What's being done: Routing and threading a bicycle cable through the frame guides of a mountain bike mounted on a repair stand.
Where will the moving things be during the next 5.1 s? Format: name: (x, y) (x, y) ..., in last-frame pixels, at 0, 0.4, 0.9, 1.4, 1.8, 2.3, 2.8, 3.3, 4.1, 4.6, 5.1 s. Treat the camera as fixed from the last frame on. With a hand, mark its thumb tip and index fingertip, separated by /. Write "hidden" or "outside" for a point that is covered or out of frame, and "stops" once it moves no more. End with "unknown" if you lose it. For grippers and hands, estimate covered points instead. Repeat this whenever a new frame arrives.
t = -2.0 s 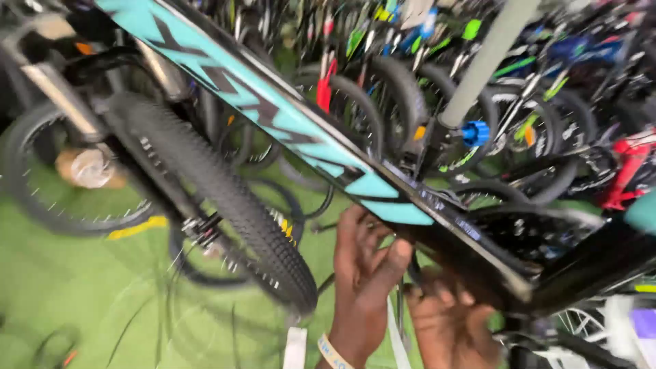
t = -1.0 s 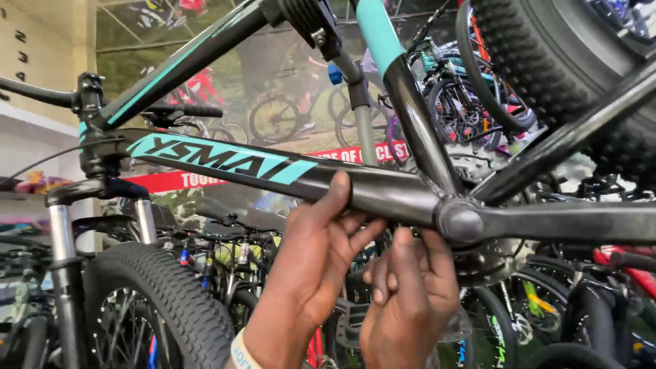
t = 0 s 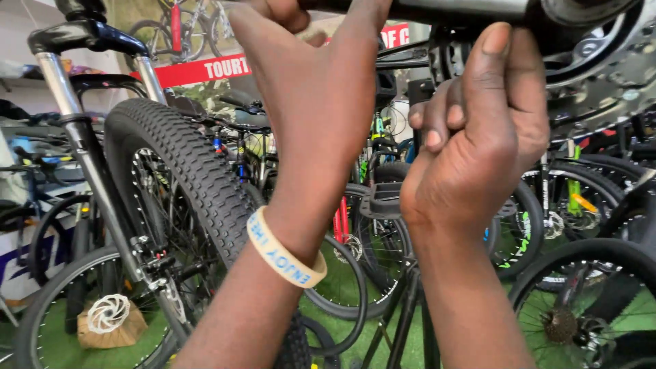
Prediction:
left hand: outside/(299, 7) (383, 44)/(344, 25) (410, 144)/(388, 134) (439, 93)/(414, 90) outside outside unknown
right hand: (493, 36)/(477, 59) (473, 69)/(461, 82) (479, 110)/(488, 125) (648, 193)/(636, 213) outside outside (554, 102)/(534, 83) outside outside outside outside

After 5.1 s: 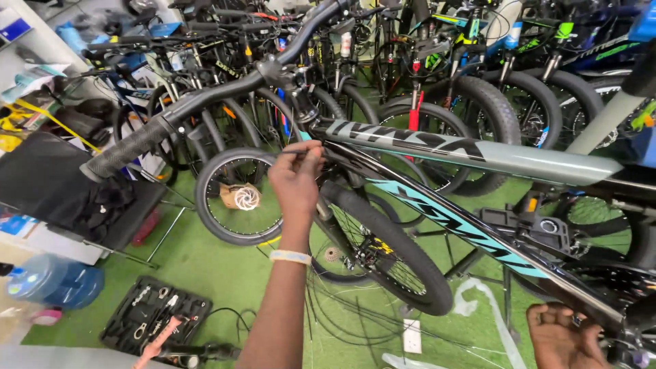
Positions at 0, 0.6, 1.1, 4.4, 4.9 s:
long black cable housing: (251, 157) (234, 150) (230, 142) (238, 138) (227, 146)
left hand: (318, 151)/(320, 146) (317, 148)/(324, 145) (313, 139)/(322, 145) (333, 144)/(342, 145) (330, 145)/(338, 148)

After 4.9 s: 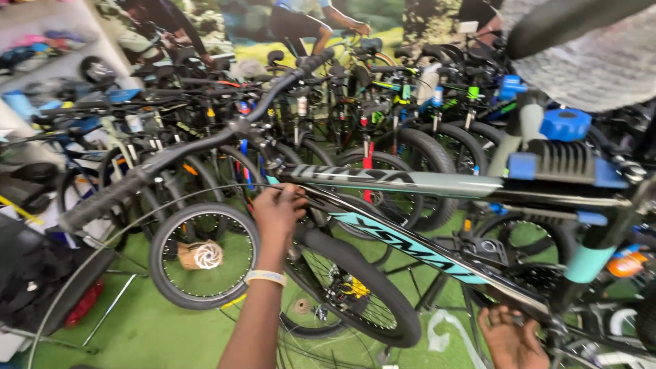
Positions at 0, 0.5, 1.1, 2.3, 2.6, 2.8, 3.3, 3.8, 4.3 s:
long black cable housing: (195, 193) (216, 180) (245, 192) (218, 200) (251, 211) (262, 212) (253, 223) (260, 226) (264, 221)
left hand: (290, 187)/(297, 189) (292, 187)/(298, 190) (290, 190)/(297, 194) (294, 192)/(299, 195) (293, 198)/(300, 201) (293, 201)/(303, 203) (293, 203)/(301, 203) (294, 205)/(302, 204) (298, 207)/(301, 206)
right hand: (535, 318)/(519, 318) (532, 319)/(530, 320) (530, 322)/(533, 327) (539, 319)/(531, 325) (537, 316)/(529, 320) (537, 326)/(533, 327) (555, 334)/(534, 324) (556, 323)/(534, 322) (554, 317)/(540, 320)

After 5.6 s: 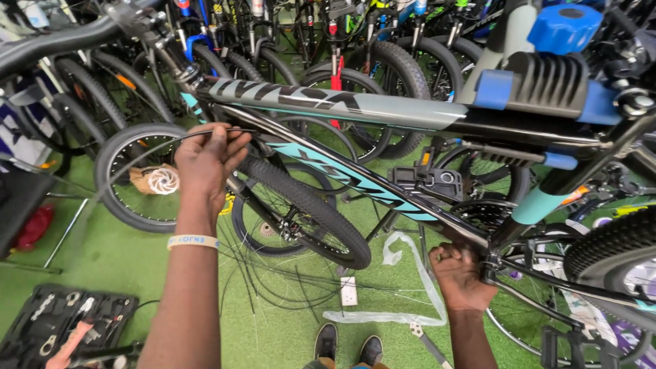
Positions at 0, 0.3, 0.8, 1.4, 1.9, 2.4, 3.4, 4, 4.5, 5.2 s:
long black cable housing: (144, 154) (135, 151) (174, 163) (68, 96) (69, 103) (63, 67) (121, 89) (96, 106) (83, 117) (71, 119)
left hand: (223, 130)/(228, 126) (222, 127)/(231, 125) (223, 138)/(228, 133) (217, 108)/(227, 123) (214, 110)/(223, 120) (207, 104)/(216, 111) (228, 118)/(233, 125) (227, 125)/(235, 129) (207, 115)/(221, 121) (227, 117)/(232, 126)
right hand: (504, 257)/(479, 256) (504, 259)/(479, 261) (497, 284)/(478, 260) (503, 262)/(493, 257) (470, 229)/(500, 195) (348, 192)/(372, 173) (350, 192)/(376, 175) (349, 195)/(374, 170) stops

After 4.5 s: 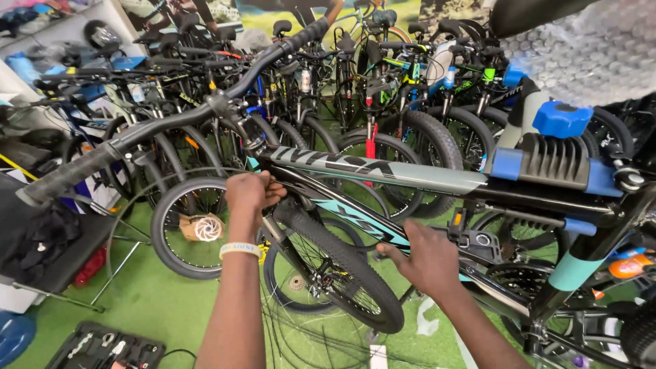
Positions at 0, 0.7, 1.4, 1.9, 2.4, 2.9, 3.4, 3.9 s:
long black cable housing: (174, 174) (166, 176) (174, 127) (194, 146) (191, 164) (250, 194) (229, 238) (229, 238)
left hand: (265, 175)/(275, 180) (281, 177)/(284, 184) (279, 171)/(281, 180) (277, 178)/(282, 182) (280, 180)/(286, 184) (291, 183)/(297, 194) (473, 320)/(470, 316) (499, 318)/(484, 313)
right hand: (382, 245)/(405, 224) (383, 246)/(405, 224) (385, 246)/(406, 224) (385, 247)/(406, 224) (443, 289)/(445, 279) (521, 327)/(520, 325) (553, 328)/(512, 315) (581, 353)/(532, 337)

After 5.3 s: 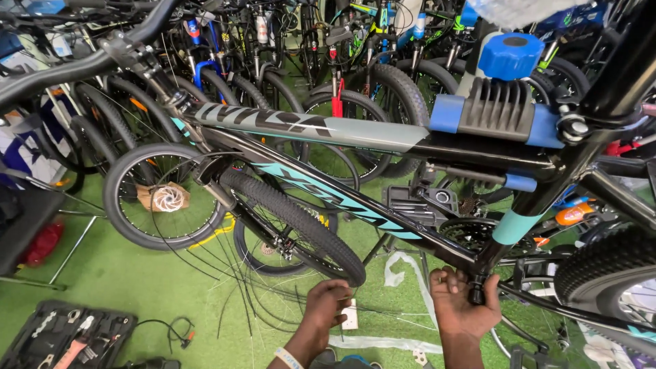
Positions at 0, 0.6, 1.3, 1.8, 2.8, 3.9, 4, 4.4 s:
long black cable housing: (154, 210) (154, 210) (154, 210) (154, 210) (154, 210) (155, 186) (153, 182) (137, 192)
left hand: (346, 292)/(348, 283) (323, 261)/(326, 257) (324, 271)/(329, 264) (444, 240)/(433, 247) (326, 213)/(321, 199) (209, 153)/(208, 157) (211, 149)/(206, 154) (217, 147)/(212, 150)
right hand: (492, 274)/(475, 278) (502, 278)/(478, 281) (517, 293)/(478, 267) (517, 291)/(478, 274) (509, 289)/(466, 278) (506, 288)/(463, 275) stops

